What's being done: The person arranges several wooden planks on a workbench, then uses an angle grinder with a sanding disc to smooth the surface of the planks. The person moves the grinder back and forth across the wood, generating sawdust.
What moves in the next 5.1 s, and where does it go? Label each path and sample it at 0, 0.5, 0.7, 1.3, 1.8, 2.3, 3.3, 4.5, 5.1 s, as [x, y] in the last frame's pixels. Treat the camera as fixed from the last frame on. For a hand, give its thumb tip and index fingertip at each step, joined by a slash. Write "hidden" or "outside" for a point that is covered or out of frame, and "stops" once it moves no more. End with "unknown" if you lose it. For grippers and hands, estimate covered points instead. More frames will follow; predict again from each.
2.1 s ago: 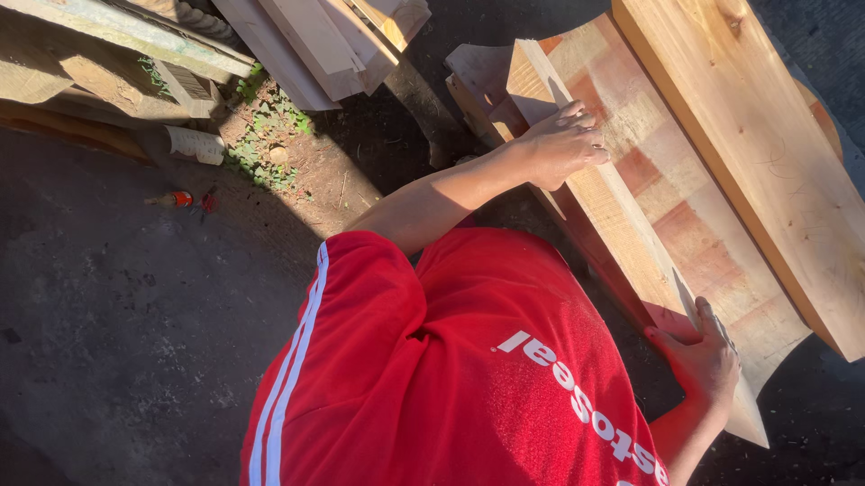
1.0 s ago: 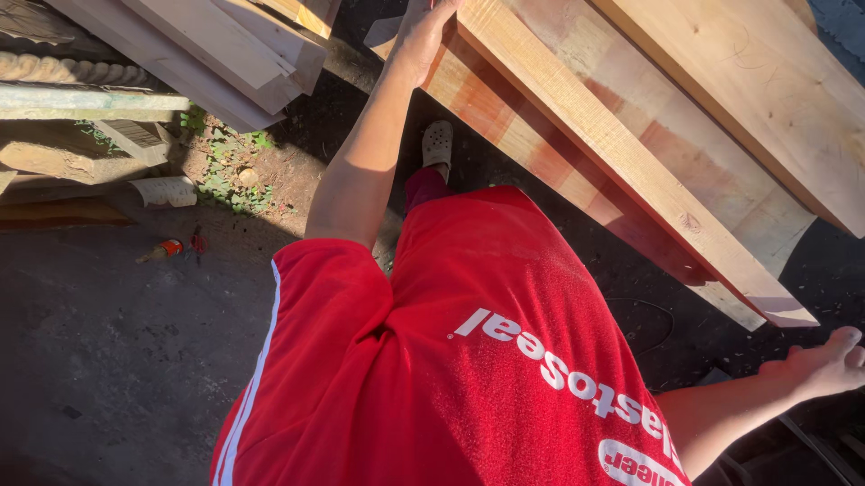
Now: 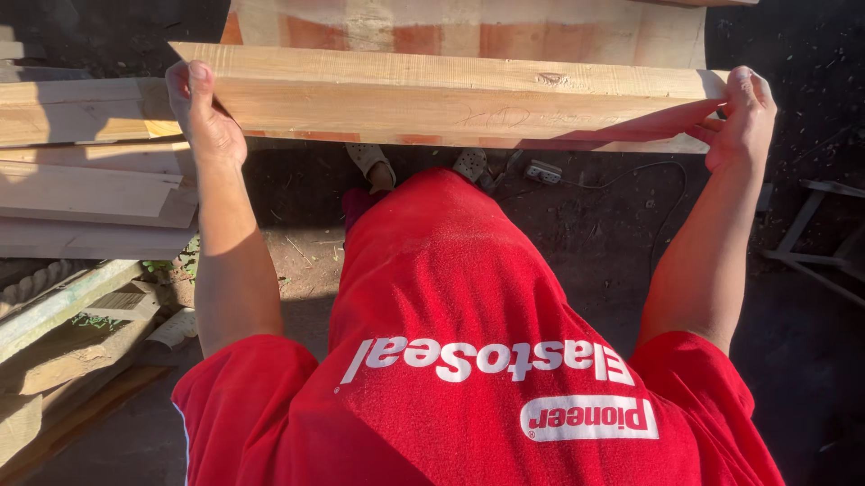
light wooden plank with angled ends: [457, 94] [462, 98] [460, 98] [468, 79] [473, 97] [415, 33] [432, 5] [407, 54] [439, 50]
left hand: [202, 64]/[198, 60] [217, 52]/[216, 64] [217, 45]/[210, 52] [406, 125]/[428, 26] [398, 114]/[447, 94] [359, 12]/outside [354, 24]/outside [330, 60]/[365, 7] [342, 103]/[339, 33]
right hand: [754, 67]/[736, 69] [736, 60]/[717, 68] [728, 65]/[732, 64] [649, 89]/[718, 61] [644, 112]/[715, 104] [593, 159]/[597, 149] [519, 205]/[520, 216] [608, 45]/[665, 23] [591, 97]/[637, 81]

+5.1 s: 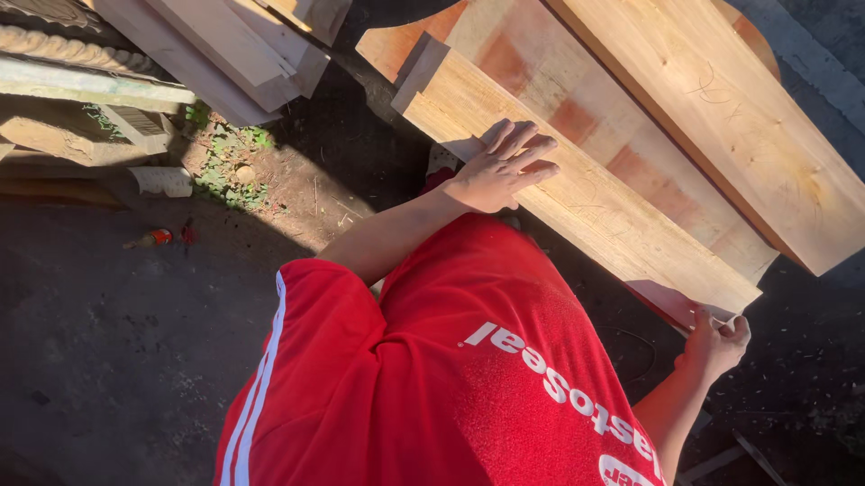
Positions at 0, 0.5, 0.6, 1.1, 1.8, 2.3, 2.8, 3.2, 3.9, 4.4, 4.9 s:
light wooden plank with angled ends: [577, 192] [586, 266] stops
wide grooved wooden plank with knots: [716, 115] [685, 148] [691, 147] [709, 198] [688, 222] [672, 225] [680, 212] [661, 188] [656, 194] [657, 197] [673, 196]
left hand: [516, 209]/[558, 171] [547, 73]/[550, 34] [549, 69]/[550, 35] [556, 42]/[564, 17] [508, 99]/[550, 92] [493, 165]/[529, 89] [528, 86]/[525, 52] [530, 99]/[534, 50] [627, 225]/[642, 172] [609, 202]/[629, 175] [514, 77]/[491, 44]
right hand: [696, 311]/[736, 319] [677, 322]/[746, 342] [677, 320]/[746, 338] [682, 336]/[748, 364] [813, 363]/[796, 384] [786, 336]/[802, 377] [790, 322]/[835, 362] [746, 285]/[796, 274] [694, 278]/[754, 260] [682, 272]/[746, 257] [691, 287]/[750, 264]

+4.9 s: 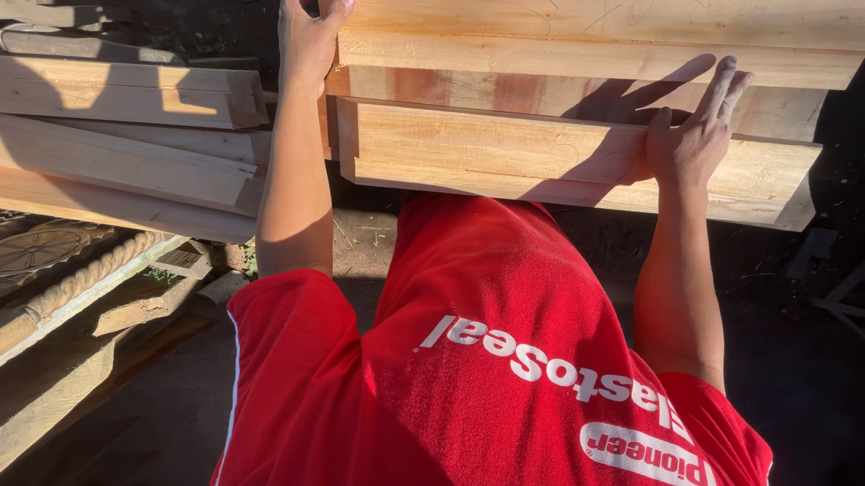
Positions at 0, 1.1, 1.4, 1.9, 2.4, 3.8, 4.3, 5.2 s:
wide grooved wooden plank with knots: [588, 38] [534, 75] [511, 52] outside hidden outside stops
left hand: [350, 5]/outside [329, 99]/[303, 93] [290, 42]/[274, 47] outside unknown
right hand: [676, 125]/[735, 64] [639, 192]/[711, 170] [610, 197]/[670, 171] [572, 254]/[593, 243] [539, 280]/[546, 275] [516, 280]/[523, 281] [508, 277]/[514, 278] unknown

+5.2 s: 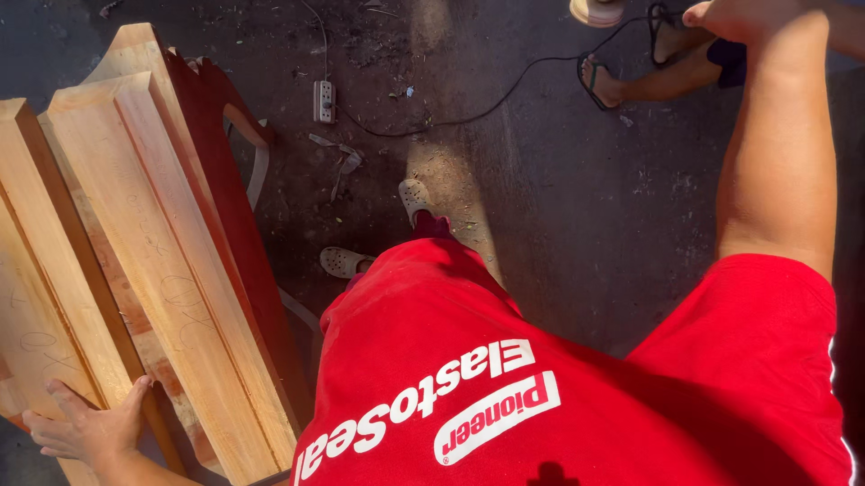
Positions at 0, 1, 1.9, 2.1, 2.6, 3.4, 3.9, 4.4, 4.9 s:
yellow angle grinder with sanding disc: hidden [241, 174] [167, 283] [192, 274] [225, 341] [220, 341] [211, 357] [194, 300] [224, 360]
left hand: [142, 374]/[46, 382] [366, 259]/[321, 235] [309, 319]/[271, 313] [315, 311]/[293, 295] unknown

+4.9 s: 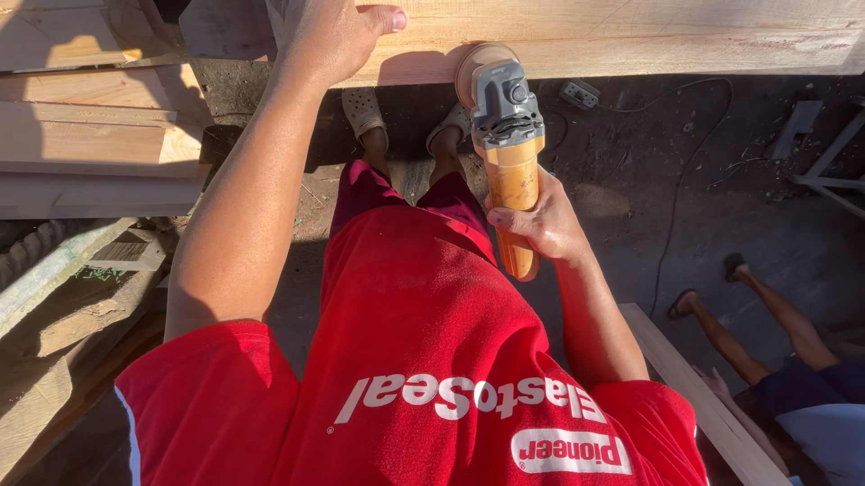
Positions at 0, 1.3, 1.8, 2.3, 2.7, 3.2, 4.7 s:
yellow angle grinder with sanding disc: [511, 159] [515, 151] [546, 145] [639, 156] [669, 167] [620, 158] [586, 159]
left hand: [403, 13]/[381, 1] [407, 13]/[385, 10] [403, 16]/outside unknown
right hand: [490, 216]/[494, 174] [498, 208]/[499, 171] [523, 199]/[527, 166] [615, 194]/[612, 169] [635, 199]/[634, 172] [600, 206]/[601, 169] [573, 208]/[569, 175]

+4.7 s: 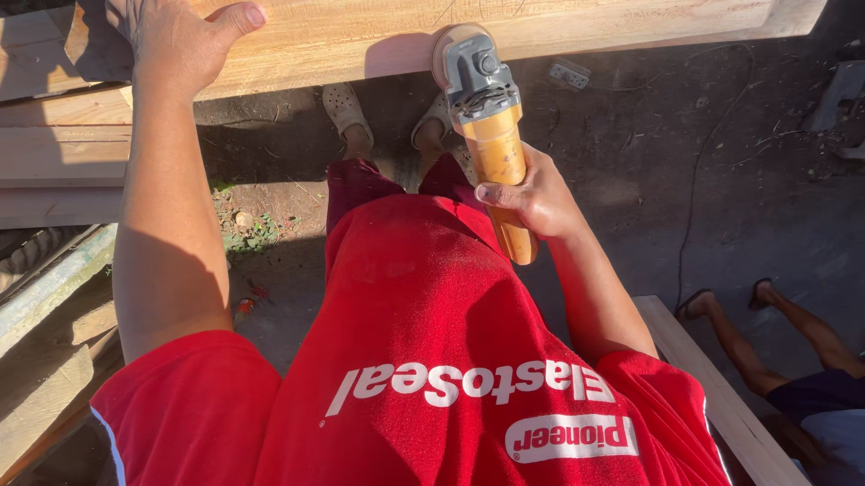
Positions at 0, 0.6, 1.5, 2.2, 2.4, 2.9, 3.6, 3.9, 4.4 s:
yellow angle grinder with sanding disc: [492, 140] [617, 138] [339, 174] [447, 160] [414, 165] [484, 124] [522, 119] [597, 99] [578, 104]
left hand: [260, 23]/outside [313, 51]/outside [334, 198]/[370, 173] [447, 183]/[471, 171] [409, 187]/[440, 166] [483, 143]/[507, 140] [526, 137]/[541, 139] [595, 114]/[604, 122] [580, 122]/[588, 124]
right hand: [480, 193]/[481, 159] [587, 177]/[584, 150] [344, 229]/[344, 188] [425, 221]/[426, 181] [410, 223]/[404, 177] [474, 183]/[470, 145] [512, 168]/[516, 135] [587, 149]/[580, 117] [562, 150]/[563, 120]

